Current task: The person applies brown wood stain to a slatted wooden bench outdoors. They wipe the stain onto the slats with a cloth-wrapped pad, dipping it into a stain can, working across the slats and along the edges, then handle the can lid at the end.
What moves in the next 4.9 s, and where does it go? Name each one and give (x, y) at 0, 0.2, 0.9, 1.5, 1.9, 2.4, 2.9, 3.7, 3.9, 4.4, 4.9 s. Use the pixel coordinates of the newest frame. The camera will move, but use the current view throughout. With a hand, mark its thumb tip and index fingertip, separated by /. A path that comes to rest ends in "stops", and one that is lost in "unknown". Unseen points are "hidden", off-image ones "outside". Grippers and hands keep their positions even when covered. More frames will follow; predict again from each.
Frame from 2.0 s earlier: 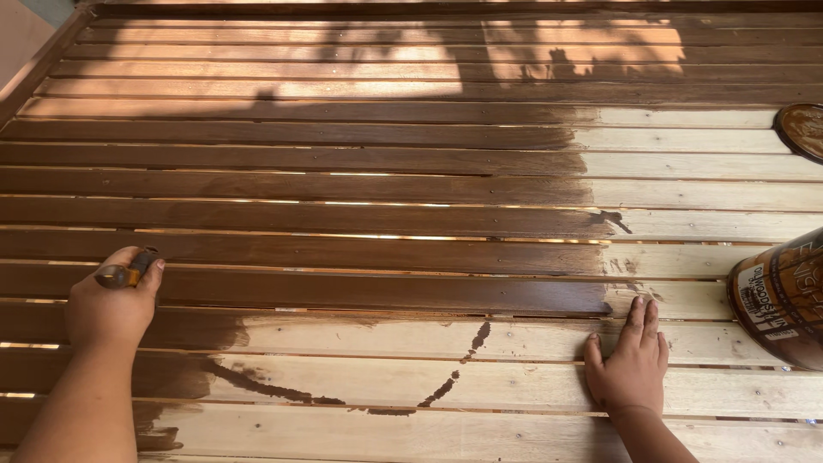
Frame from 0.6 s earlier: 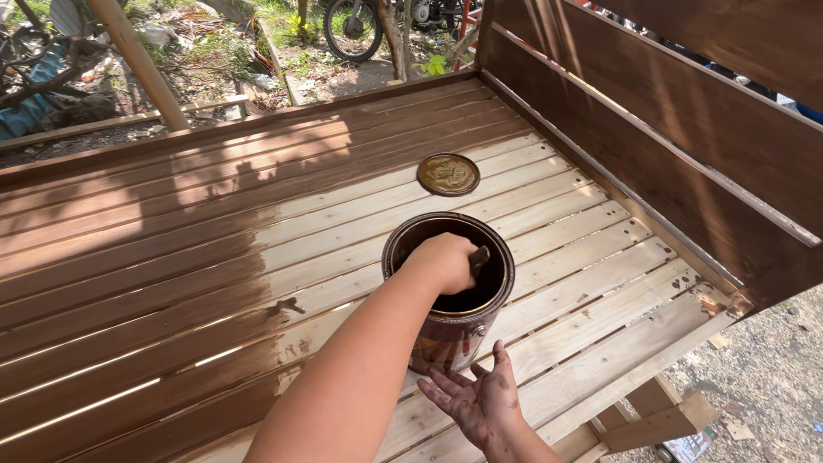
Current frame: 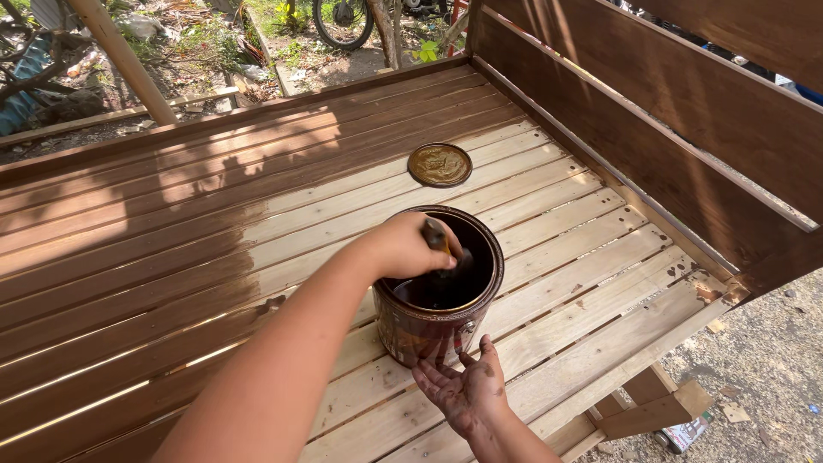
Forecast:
cloth-wrapped brush with yellow and grey handle: (445, 248) (394, 239) (235, 343) outside outside (268, 462) outside outside outside outside outside
left hand: (448, 269)/(455, 258) (386, 238)/(395, 234) (195, 381)/(210, 359) outside outside outside outside outside outside outside outside
right hand: (488, 338)/(456, 355) (472, 343)/(443, 353) (383, 382)/(379, 371) (309, 429)/(321, 397) (303, 424)/(313, 392) (321, 384)/(324, 356) (305, 399)/(308, 361) (261, 414)/(269, 361) (265, 413)/(273, 360) (262, 416)/(268, 363) (265, 405)/(273, 360)

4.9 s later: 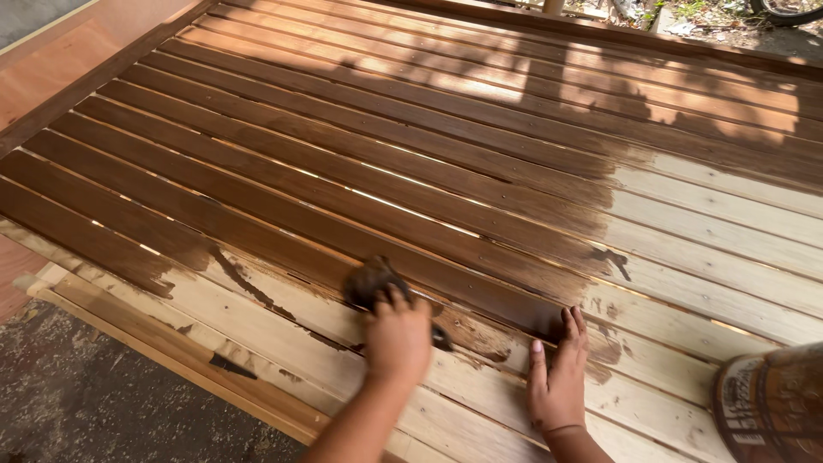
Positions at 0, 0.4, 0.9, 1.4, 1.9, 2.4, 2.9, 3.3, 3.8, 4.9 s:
cloth-wrapped brush with yellow and grey handle: (388, 293) (424, 305) (465, 331) (372, 297) (368, 298) (425, 314) (484, 334) (483, 343) (319, 284) (419, 327)
left hand: (415, 318)/(411, 303) (432, 304)/(431, 288) (454, 317)/(459, 313) (371, 288)/(377, 287) (368, 282)/(374, 280) (423, 305)/(425, 301) (495, 339)/(489, 325) (493, 354)/(500, 323) (325, 297)/(344, 273) (428, 342)/(444, 316)
right hand: (539, 342)/(568, 310) (591, 371)/(615, 347) (591, 369)/(616, 346) (592, 372)/(612, 346) (589, 371)/(609, 348) (588, 369)/(607, 347) (588, 370)/(607, 347) (591, 377)/(613, 356) (576, 401)/(616, 406) (578, 401)/(611, 406)

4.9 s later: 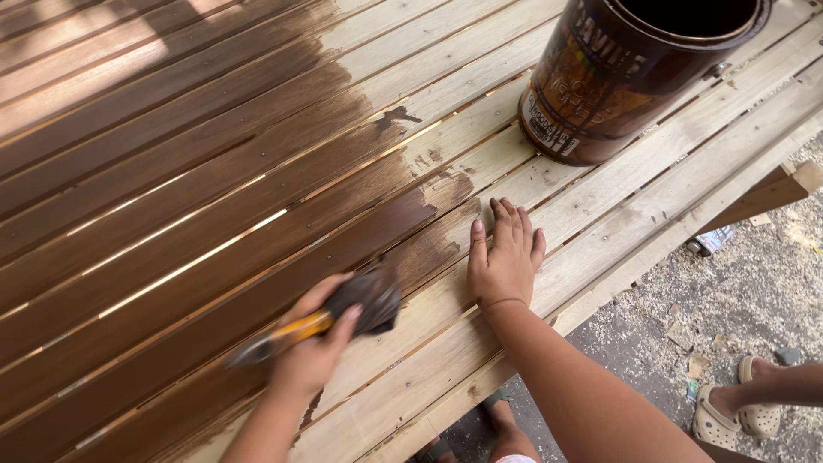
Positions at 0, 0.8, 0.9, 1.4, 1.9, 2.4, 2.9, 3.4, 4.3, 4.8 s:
cloth-wrapped brush with yellow and grey handle: (334, 315) (167, 432) outside (275, 347) outside (151, 362) (376, 263) outside (88, 383) (452, 200)
left hand: (354, 315)/(341, 284) (184, 416)/(162, 391) outside/(64, 451) (298, 346)/(275, 338) (83, 454)/outside (152, 364)/(185, 369) (389, 257)/(370, 260) outside (107, 403)/(93, 392) (452, 201)/(454, 205)
right hand: (478, 224)/(494, 203) (389, 247)/(387, 210) (370, 257)/(362, 218) (329, 258)/(316, 223) (340, 248)/(326, 215) (372, 222)/(357, 189) (390, 207)/(377, 177) (368, 231)/(358, 199) (431, 212)/(424, 184) (528, 166)/(516, 142)

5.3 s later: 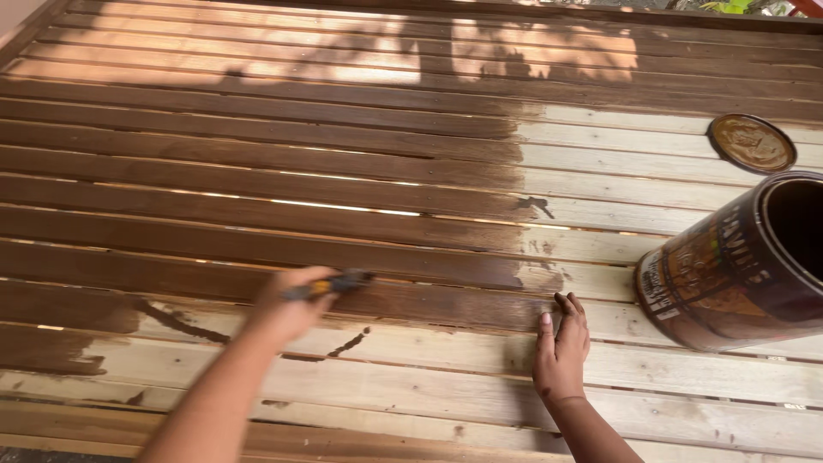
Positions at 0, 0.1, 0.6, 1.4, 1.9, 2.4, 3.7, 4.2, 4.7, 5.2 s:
cloth-wrapped brush with yellow and grey handle: (332, 284) (243, 275) (312, 328) (277, 290) (58, 280) (345, 334) (296, 275) (543, 243) (769, 231) (729, 274)
left hand: (331, 299)/(336, 283) (248, 289)/(246, 267) (316, 332)/(328, 308) (283, 306)/(289, 286) (78, 287)/(78, 267) (328, 334)/(346, 325) (306, 291)/(289, 281) (571, 246)/(545, 231) (804, 250)/(786, 238) (730, 297)/(706, 274)
right hand: (548, 317)/(560, 296) (533, 319)/(549, 300) (535, 331)/(554, 314) (513, 330)/(527, 307) (512, 322)/(525, 299) (512, 311)/(522, 288) (615, 329)/(676, 328) (745, 348)/(802, 336) (708, 317)/outside (700, 321)/outside

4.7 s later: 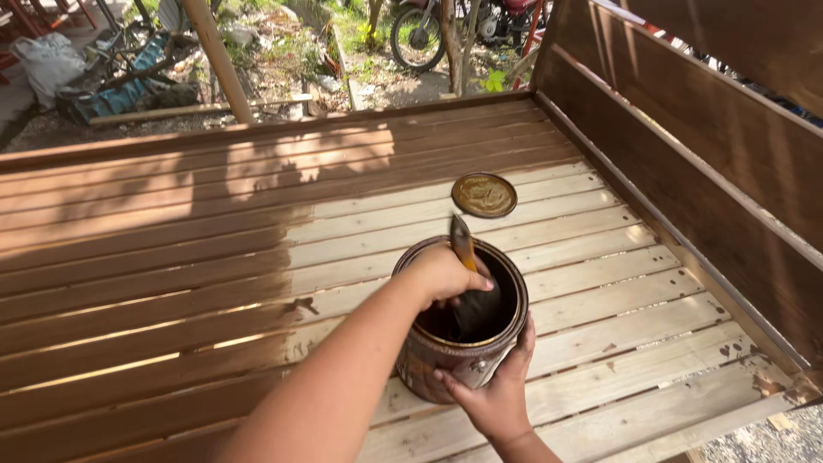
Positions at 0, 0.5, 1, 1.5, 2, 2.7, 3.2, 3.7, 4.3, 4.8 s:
cloth-wrapped brush with yellow and grey handle: (469, 277) (485, 312) (469, 277) (389, 297) (226, 390) outside outside outside outside outside
left hand: (492, 287)/(486, 278) (486, 335)/(474, 317) (473, 280)/(469, 276) (360, 296)/(366, 293) (177, 410)/(213, 383) outside outside outside outside outside
right hand: (441, 371)/(532, 314) (438, 376)/(529, 316) (437, 378)/(529, 323) (436, 389)/(524, 340) (393, 420)/(456, 376) (255, 451)/(279, 393) (237, 435)/(247, 380) (239, 424)/(249, 372) (242, 423)/(254, 370) (246, 424)/(257, 371)

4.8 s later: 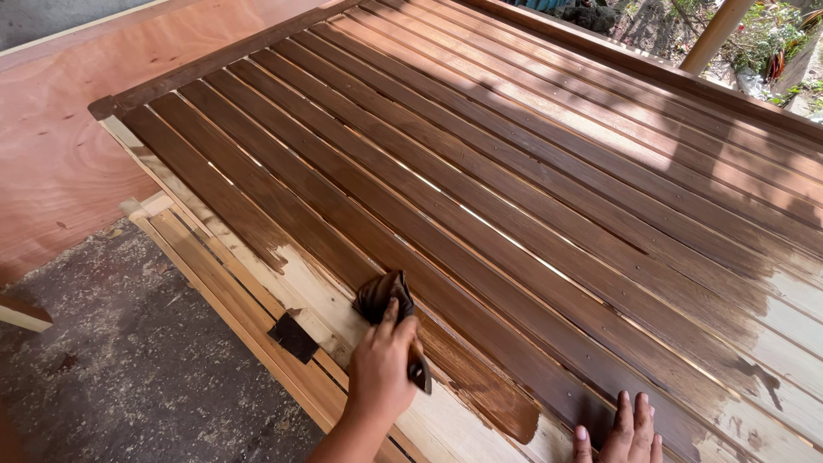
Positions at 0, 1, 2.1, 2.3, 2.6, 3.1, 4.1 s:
cloth-wrapped brush with yellow and grey handle: (392, 316) (306, 230) outside outside (430, 355) (439, 368) outside
left hand: (402, 354)/(406, 315) (323, 258)/(323, 223) outside outside (439, 354)/(444, 342) (449, 384)/(465, 357) outside
right hand: (578, 413)/(630, 387) (581, 421)/(632, 392) outside outside outside outside outside

